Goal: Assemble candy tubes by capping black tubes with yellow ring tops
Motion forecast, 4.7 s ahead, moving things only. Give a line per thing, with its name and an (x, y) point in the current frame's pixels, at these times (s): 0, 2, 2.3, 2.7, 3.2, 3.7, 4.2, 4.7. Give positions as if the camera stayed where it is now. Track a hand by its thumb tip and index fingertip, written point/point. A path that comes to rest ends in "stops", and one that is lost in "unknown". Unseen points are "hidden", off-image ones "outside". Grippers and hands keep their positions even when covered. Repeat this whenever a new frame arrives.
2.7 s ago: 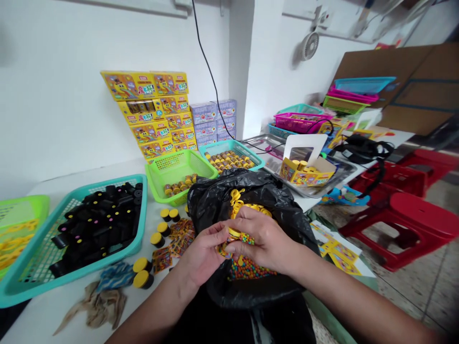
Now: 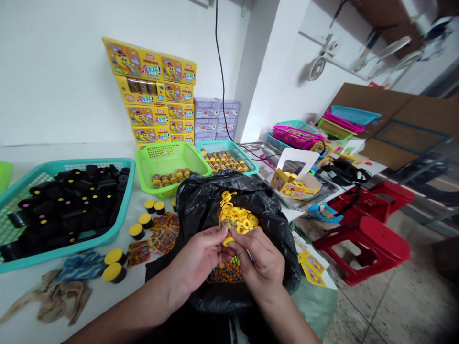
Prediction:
black tube with yellow cap: (115, 258) (115, 258) (115, 258) (115, 258) (115, 258) (115, 258) (116, 253) (117, 247)
colorful printed label sleeve: hidden hidden hidden hidden (152, 231) (78, 254) (77, 265) (111, 258)
left hand: (228, 227)/(233, 233) (166, 168)/(161, 176) (168, 232)/(159, 239) (160, 233)/(158, 235) (154, 230)/(146, 241) (77, 251)/(77, 261) (81, 267)/(67, 274) (120, 257)/(110, 261)
right hand: (236, 242)/(229, 235) (223, 255)/(219, 246) (218, 254)/(215, 249) (214, 255)/(211, 251) (160, 237)/(161, 227) (120, 255)/(115, 252) (126, 256)/(116, 256) (119, 249)/(128, 229)

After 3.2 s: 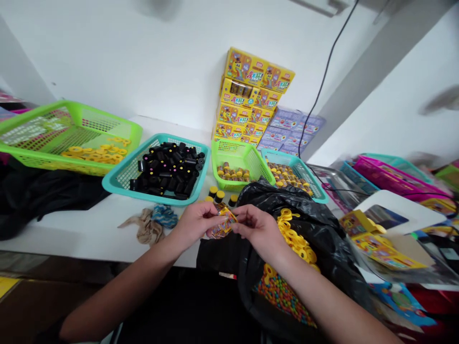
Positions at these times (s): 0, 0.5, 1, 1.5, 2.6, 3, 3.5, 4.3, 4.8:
black tube with yellow cap: (185, 220) (185, 220) (194, 219) (208, 217) (243, 231) (247, 230) (257, 235) (278, 245) (286, 244)
colorful printed label sleeve: (225, 216) (178, 208) (173, 214) (197, 222) (232, 248) (238, 250) (246, 248) (262, 254) (272, 242)
left hand: (228, 216)/(217, 221) (179, 205)/(175, 212) (176, 217)/(165, 217) (203, 225)/(194, 224) (239, 236)/(239, 236) (244, 231)/(247, 230) (250, 230)/(251, 232) (273, 241)/(265, 241) (263, 220)/(263, 230)
right hand: (231, 224)/(232, 215) (194, 221)/(191, 217) (191, 223)/(185, 219) (212, 220)/(216, 207) (245, 237)/(242, 225) (243, 246)/(241, 221) (256, 239)/(252, 222) (270, 254)/(282, 248) (281, 241)/(277, 237)

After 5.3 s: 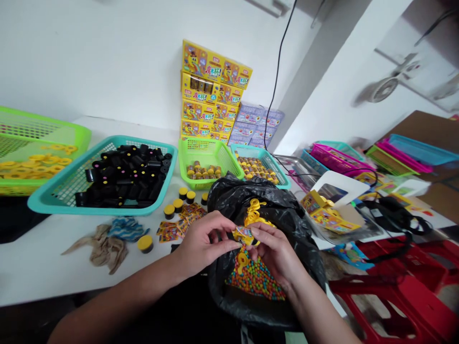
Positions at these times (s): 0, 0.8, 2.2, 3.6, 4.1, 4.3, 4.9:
colorful printed label sleeve: (242, 234) (243, 236) (239, 256) (253, 237) stops
left hand: (240, 243)/(238, 234) (239, 241)/(234, 239) (246, 238)/(241, 244) (255, 233)/(256, 236) (258, 239)/(260, 247) (253, 237)/(257, 236) (256, 236)/(256, 242)
right hand: (251, 228)/(247, 232) (253, 232)/(247, 235) (245, 253)/(244, 238) (254, 257)/(258, 239) (256, 257)/(255, 245) (257, 255)/(261, 242) (259, 259)/(254, 247)

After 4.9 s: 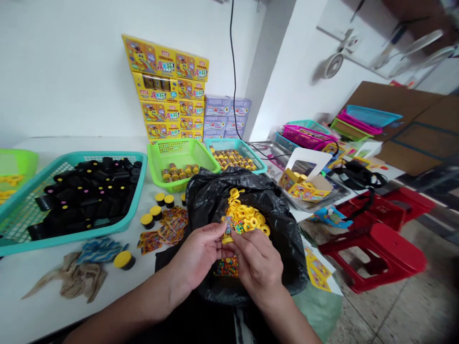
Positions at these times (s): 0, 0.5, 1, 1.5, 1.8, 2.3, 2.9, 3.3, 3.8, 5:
left hand: (229, 223)/(232, 229) (229, 220)/(239, 230) (228, 221)/(232, 228) (234, 231)/(233, 232) (235, 231)/(230, 233) (231, 228)/(232, 231) (230, 225)/(236, 229) (236, 226)/(238, 234) (234, 218)/(241, 230) (188, 160)/(184, 158)
right hand: (237, 244)/(229, 234) (233, 241)/(229, 225) (235, 243)/(234, 229) (238, 243)/(231, 234) (235, 245)/(231, 240) (238, 243)/(232, 235) (235, 242)/(229, 230) (241, 243)/(234, 238) (240, 239)/(237, 226) unknown

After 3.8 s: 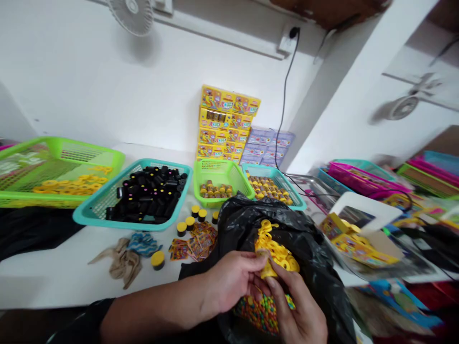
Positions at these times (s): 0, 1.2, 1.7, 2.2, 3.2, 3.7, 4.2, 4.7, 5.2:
left hand: (271, 256)/(275, 272) (225, 180)/(222, 177) (227, 182)/(225, 180) (230, 179)/(226, 176) (136, 250)/(130, 250) (156, 243)/(151, 247) (200, 234)/(204, 235) (201, 234)/(198, 243) (192, 234)/(193, 242)

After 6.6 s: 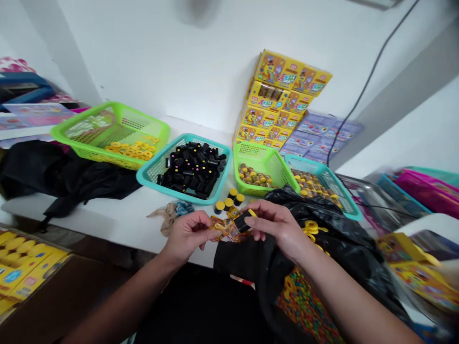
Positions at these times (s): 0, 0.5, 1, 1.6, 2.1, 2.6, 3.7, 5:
black tube with yellow cap: (245, 221) (270, 248) (275, 244) (285, 250) (300, 275) (314, 272) stops
colorful printed label sleeve: (219, 227) (259, 252) (264, 258) (281, 261) (293, 279) (317, 267) (326, 266) (328, 268)
left hand: (221, 231)/(210, 232) (263, 258)/(254, 251) (278, 262)/(271, 249) (289, 248)/(289, 247) (305, 266)/(303, 269) (324, 260)/(317, 261) (328, 261)/(327, 264) (322, 257)/(326, 267)
right hand: (244, 219)/(242, 213) (276, 245)/(269, 239) (274, 249)/(273, 245) (284, 266)/(280, 232) (299, 283)/(299, 259) (313, 283)/(325, 264) (326, 288)/(335, 266) (329, 291)/(340, 278)

